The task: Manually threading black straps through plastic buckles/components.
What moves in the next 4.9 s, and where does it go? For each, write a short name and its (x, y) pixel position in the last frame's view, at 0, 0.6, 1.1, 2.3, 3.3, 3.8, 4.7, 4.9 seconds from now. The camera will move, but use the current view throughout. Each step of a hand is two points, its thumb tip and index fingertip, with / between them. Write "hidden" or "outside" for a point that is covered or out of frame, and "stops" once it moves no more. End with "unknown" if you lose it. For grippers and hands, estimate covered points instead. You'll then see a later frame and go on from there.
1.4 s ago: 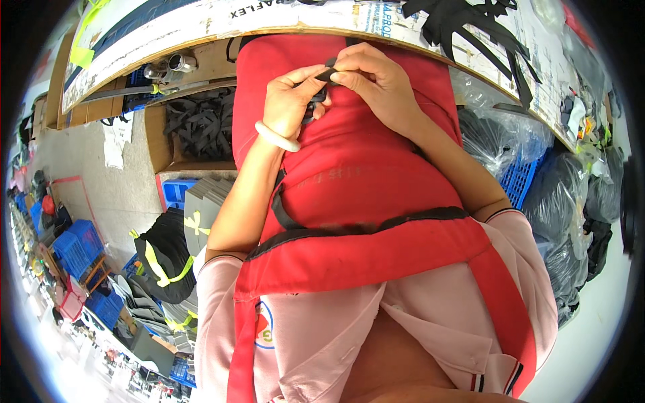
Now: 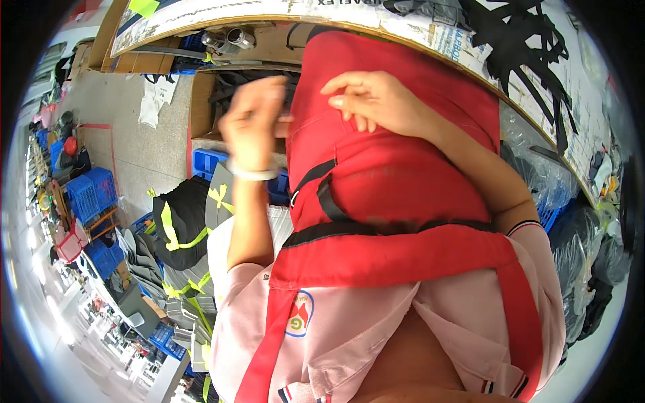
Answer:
black plastic buckle: hidden (370, 73) (380, 75) (370, 57) (371, 65) (373, 83) hidden hidden
black webbing strap: hidden hidden hidden (402, 90) (385, 83) (372, 95) hidden hidden
left hand: (276, 88)/(278, 80) (361, 78)/(372, 91) (382, 80)/(387, 70) (368, 72)/(368, 58) (365, 65)/(368, 61) (363, 84)/(368, 76) (348, 78)/(362, 67) (369, 95)/(375, 84)
right hand: (337, 102)/(332, 102) (383, 77)/(379, 81) (419, 71)/(414, 71) (394, 62)/(388, 71) (397, 77)/(396, 69) (386, 71)/(378, 79) (379, 81)/(374, 90) (385, 89)/(377, 100)

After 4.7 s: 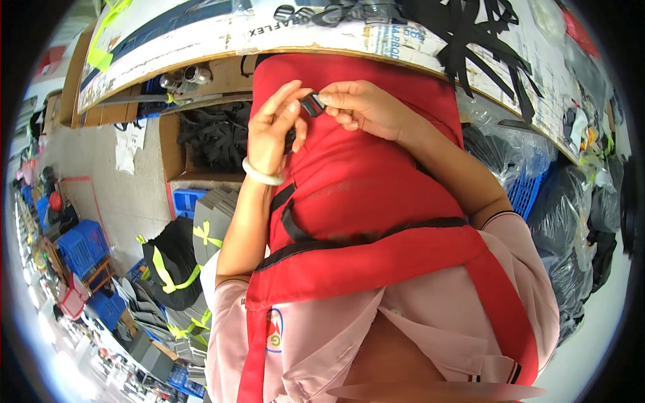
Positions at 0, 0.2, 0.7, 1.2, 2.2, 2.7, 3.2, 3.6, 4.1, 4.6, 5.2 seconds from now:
black plastic buckle: (312, 104) (316, 111) (326, 100) (336, 90) (343, 107) (328, 89) (326, 109) (183, 135) hidden hidden hidden
black webbing strap: hidden hidden (451, 65) (383, 75) (331, 88) (333, 99) (327, 113) (219, 105) hidden hidden hidden
black plastic buckle: hidden hidden hidden hidden hidden hidden hidden hidden (299, 121) (307, 133) (299, 97)
black webbing strap: hidden hidden hidden hidden hidden hidden hidden (452, 62) (356, 89) (323, 107) (342, 106)
left hand: (293, 103)/(305, 88) (316, 114)/(321, 102) (326, 105)/(330, 101) (330, 96)/(340, 100) (325, 97)/(338, 100) (324, 95)/(326, 88) (311, 116)/(316, 110) (157, 159)/(162, 148) (284, 97)/(314, 96) (304, 103)/(325, 99) (283, 95)/(299, 91)
right hand: (323, 99)/(320, 108) (331, 105)/(326, 117) (456, 72)/(455, 56) (400, 82)/(393, 76) (350, 102)/(348, 100) (345, 114)/(354, 123) (339, 99)/(335, 111) (444, 80)/(443, 63) (376, 99)/(366, 83) (326, 114)/(314, 108) (333, 100)/(328, 105)

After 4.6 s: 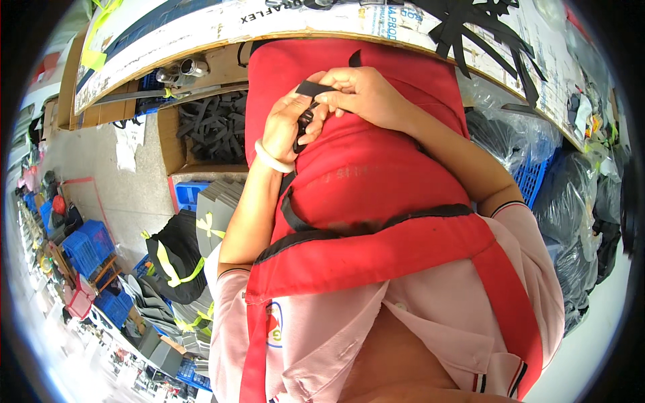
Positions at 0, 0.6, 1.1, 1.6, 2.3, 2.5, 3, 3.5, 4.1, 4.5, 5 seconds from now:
black plastic buckle: (305, 117) (296, 80) (310, 75) (310, 63) (314, 67) (315, 70) (315, 71) (320, 75) (319, 75) (274, 110) hidden
black webbing strap: (321, 90) (340, 88) (352, 105) (355, 95) (356, 96) (353, 98) (353, 100) (336, 97) (322, 85) (294, 97) hidden
left hand: (301, 87)/(324, 82) (280, 79)/(296, 75) (313, 88)/(319, 88) (313, 77)/(309, 67) (312, 80)/(311, 69) (313, 81)/(312, 69) (311, 85)/(312, 73) (309, 78)/(318, 80) (311, 82)/(311, 71) (256, 111)/(260, 100) (218, 124)/(216, 109)
right hand: (324, 97)/(312, 91) (330, 82)/(326, 88) (332, 82)/(327, 94) (338, 63)/(330, 77) (333, 63)/(328, 75) (329, 68)/(328, 78) (333, 67)/(324, 76) (333, 76)/(325, 74) (328, 77)/(330, 74) (333, 64)/(331, 74) (481, 73)/(464, 46)

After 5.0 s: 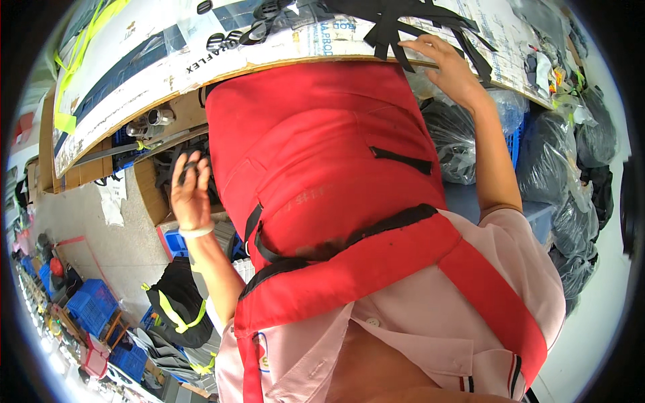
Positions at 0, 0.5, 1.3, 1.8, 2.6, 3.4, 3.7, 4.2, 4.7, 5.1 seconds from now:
black plastic buckle: (190, 167) (259, 108) (263, 111) (272, 117) (269, 125) hidden hidden hidden hidden hidden
black webbing strap: hidden (289, 118) (298, 124) (268, 118) (273, 136) hidden hidden hidden hidden hidden
black plastic buckle: hidden hidden hidden hidden hidden (239, 150) (243, 144) (238, 146) (247, 144) (253, 129)
black webbing strap: hidden hidden hidden hidden hidden (271, 97) (284, 139) (312, 151) (312, 154) (315, 143)
left hand: (188, 171)/(184, 157) (249, 117)/(259, 114) (272, 126)/(266, 116) (264, 119)/(273, 112) (257, 139)/(262, 128) (229, 146)/(228, 134) (248, 141)/(246, 125) (228, 146)/(244, 131) (241, 142)/(251, 131) (238, 130)/(250, 123)
right hand: (426, 64)/(403, 43) (303, 110)/(298, 103) (277, 102)/(274, 111) (280, 117)/(278, 117) (274, 109)/(277, 119) (280, 93)/(273, 85) (267, 132)/(262, 127) (259, 137)/(260, 147) (255, 131)/(253, 144) (260, 122)/(252, 124)

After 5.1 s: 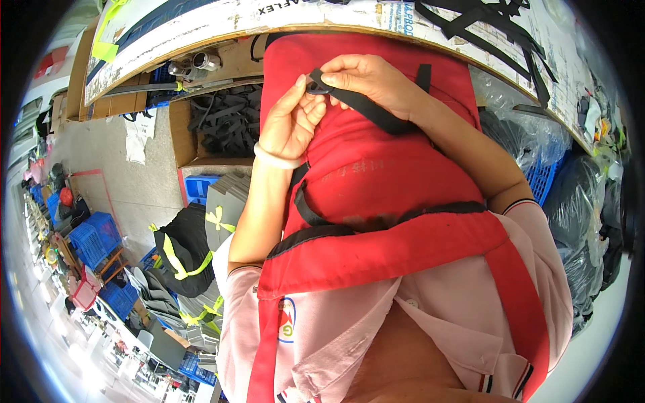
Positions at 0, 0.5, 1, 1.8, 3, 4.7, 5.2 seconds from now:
black plastic buckle: (316, 85) (315, 75) (326, 94) hidden hidden hidden hidden
black webbing strap: (377, 114) (332, 89) (328, 102) hidden hidden hidden hidden
black webbing strap: hidden hidden hidden outside (426, 32) (382, 85) (379, 87)
handful of black plastic buckles: hidden hidden hidden outside outside (334, 90) (325, 87)
left hand: (300, 81)/(314, 77) (310, 80)/(312, 71) (316, 100)/(319, 89) outside outside (343, 65)/(345, 57) (344, 74)/(342, 62)
right hand: (328, 78)/(316, 79) (336, 80)/(337, 76) (333, 81)/(332, 90) outside (422, 17)/(407, 11) (364, 55)/(363, 69) (356, 52)/(345, 58)

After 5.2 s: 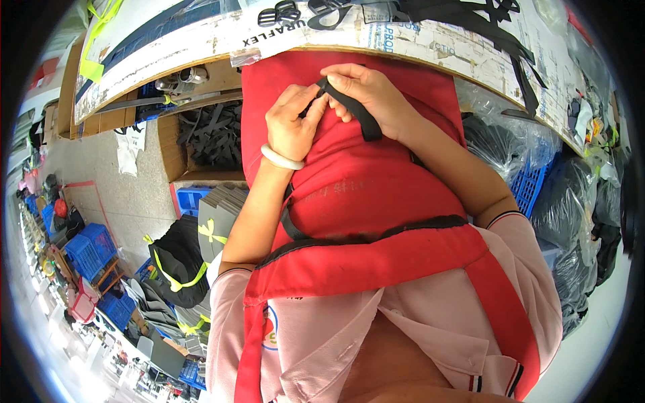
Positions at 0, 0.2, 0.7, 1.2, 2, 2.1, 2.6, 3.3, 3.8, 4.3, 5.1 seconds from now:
black webbing strap: (358, 110) (360, 114) (325, 87) (328, 95) (215, 149) hidden hidden hidden hidden hidden hidden
black plastic buckle: (324, 86) (323, 90) (330, 101) (323, 91) hidden hidden hidden hidden hidden hidden hidden
handful of black plastic buckles: (304, 111) (305, 123) (313, 123) (311, 122) (187, 192) (203, 184) (291, 149) (291, 141) (299, 139) (312, 128) (299, 120)
black plastic buckle: hidden hidden hidden hidden hidden hidden (311, 125) (297, 103) (312, 102) (325, 90) (325, 93)
black webbing strap: hidden hidden hidden hidden hidden hidden hidden hidden (433, 36) (394, 99) (369, 125)
left hand: (323, 97)/(320, 85) (319, 96)/(322, 89) (316, 92)/(323, 88) (321, 96)/(321, 88) (183, 168)/(171, 152) (249, 150)/(234, 124) (291, 117)/(310, 126) (281, 105)/(299, 107) (299, 102)/(313, 108) (324, 99)/(329, 97) (321, 106)/(324, 94)
right hand: (334, 76)/(324, 81) (338, 79)/(324, 84) (331, 90)/(328, 87) (338, 108)/(349, 117) (297, 107)/(298, 112) (284, 127)/(287, 130) (314, 118)/(319, 121) (432, 23)/(425, 12) (423, 62)/(419, 45) (407, 83)/(400, 71) (339, 85)/(327, 88)

